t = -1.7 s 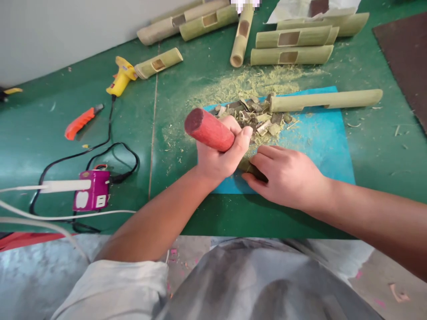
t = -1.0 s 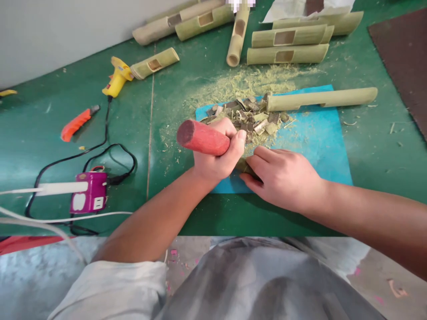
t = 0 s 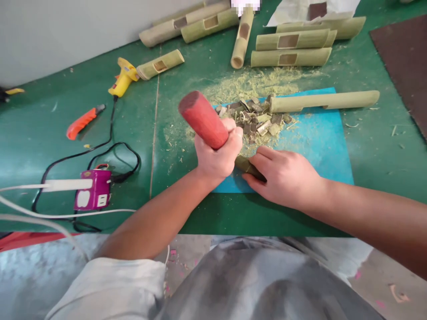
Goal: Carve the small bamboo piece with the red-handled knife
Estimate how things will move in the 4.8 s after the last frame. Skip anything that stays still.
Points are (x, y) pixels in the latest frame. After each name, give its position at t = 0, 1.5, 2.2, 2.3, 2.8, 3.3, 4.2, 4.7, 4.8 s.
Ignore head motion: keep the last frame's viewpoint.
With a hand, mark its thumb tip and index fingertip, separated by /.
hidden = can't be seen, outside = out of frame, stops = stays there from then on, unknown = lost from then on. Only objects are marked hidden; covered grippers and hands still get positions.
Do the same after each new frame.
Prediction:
red-handled carving knife: (208, 126) (216, 130) (222, 135) (222, 131) (213, 129) (216, 132) (208, 134) (220, 133) (220, 135)
left hand: (249, 124)/(231, 151) (255, 131)/(241, 146) (254, 133)/(235, 153) (251, 132)/(231, 152) (252, 124)/(239, 147) (254, 126)/(239, 149) (246, 126)/(235, 150) (253, 132)/(233, 154) (250, 131)/(233, 152)

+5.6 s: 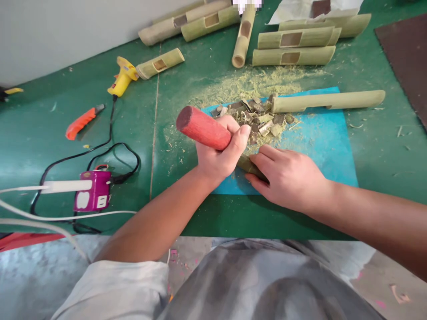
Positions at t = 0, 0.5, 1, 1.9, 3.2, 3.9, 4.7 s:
red-handled carving knife: (209, 133) (210, 146) (207, 139) (210, 140) (204, 123) (222, 128) (216, 125)
left hand: (250, 128)/(237, 147) (245, 138)/(240, 146) (231, 135)/(234, 142) (238, 139)/(235, 136) (238, 110)/(234, 136) (263, 130)/(248, 143) (252, 118)/(242, 142)

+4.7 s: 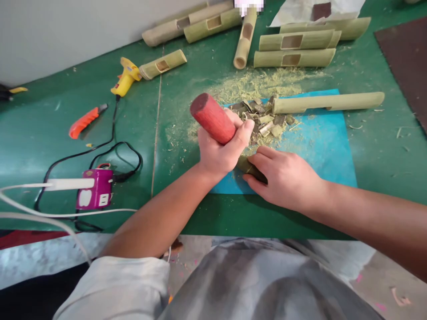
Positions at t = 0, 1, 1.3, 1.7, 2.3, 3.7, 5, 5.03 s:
red-handled carving knife: (218, 124) (215, 130) (213, 135) (210, 136) (212, 140) (209, 126) stops
left hand: (252, 118)/(243, 142) (250, 125)/(241, 142) (247, 130)/(235, 143) (245, 130)/(234, 142) (252, 139)/(239, 145) (244, 116)/(240, 139) (240, 115)/(235, 136) (241, 117)/(235, 137)

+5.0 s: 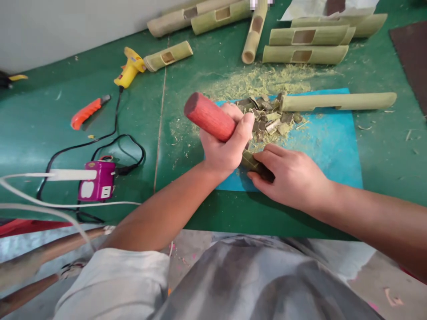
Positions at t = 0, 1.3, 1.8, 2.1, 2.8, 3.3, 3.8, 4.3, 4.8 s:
red-handled carving knife: (216, 122) (220, 121) (229, 133) (215, 118) (223, 123) (233, 134) (219, 121) (221, 127) (219, 127)
left hand: (251, 112)/(242, 133) (255, 112)/(245, 136) (270, 132)/(245, 149) (253, 108)/(245, 136) (259, 116)/(244, 137) (268, 127)/(247, 148) (257, 111)/(246, 136) (258, 118)/(246, 139) (257, 121)/(244, 137)

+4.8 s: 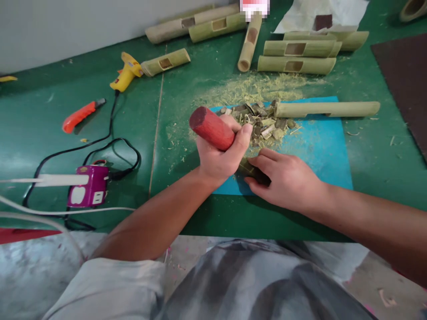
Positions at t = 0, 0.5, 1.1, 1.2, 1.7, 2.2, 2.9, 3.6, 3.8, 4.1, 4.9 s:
red-handled carving knife: (216, 132) (226, 133) (221, 127) (222, 128) (215, 125) (222, 140) (214, 136) (219, 133) (223, 141) (213, 139) (219, 136)
left hand: (253, 127)/(241, 142) (258, 127)/(238, 150) (259, 124)/(245, 143) (260, 123)/(243, 145) (254, 122)/(239, 144) (260, 131)/(246, 148) (243, 127)/(242, 147) (254, 126)/(245, 136) (260, 133)/(244, 142) (238, 138)/(240, 144) (252, 130)/(243, 142)

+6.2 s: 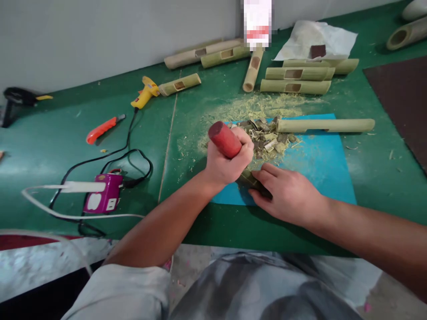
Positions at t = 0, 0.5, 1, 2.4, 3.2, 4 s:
left hand: (255, 143)/(246, 155) (255, 146)/(237, 162) (249, 137)/(242, 154) (257, 138)/(243, 154) (254, 133)/(242, 154) (255, 143)/(243, 157)

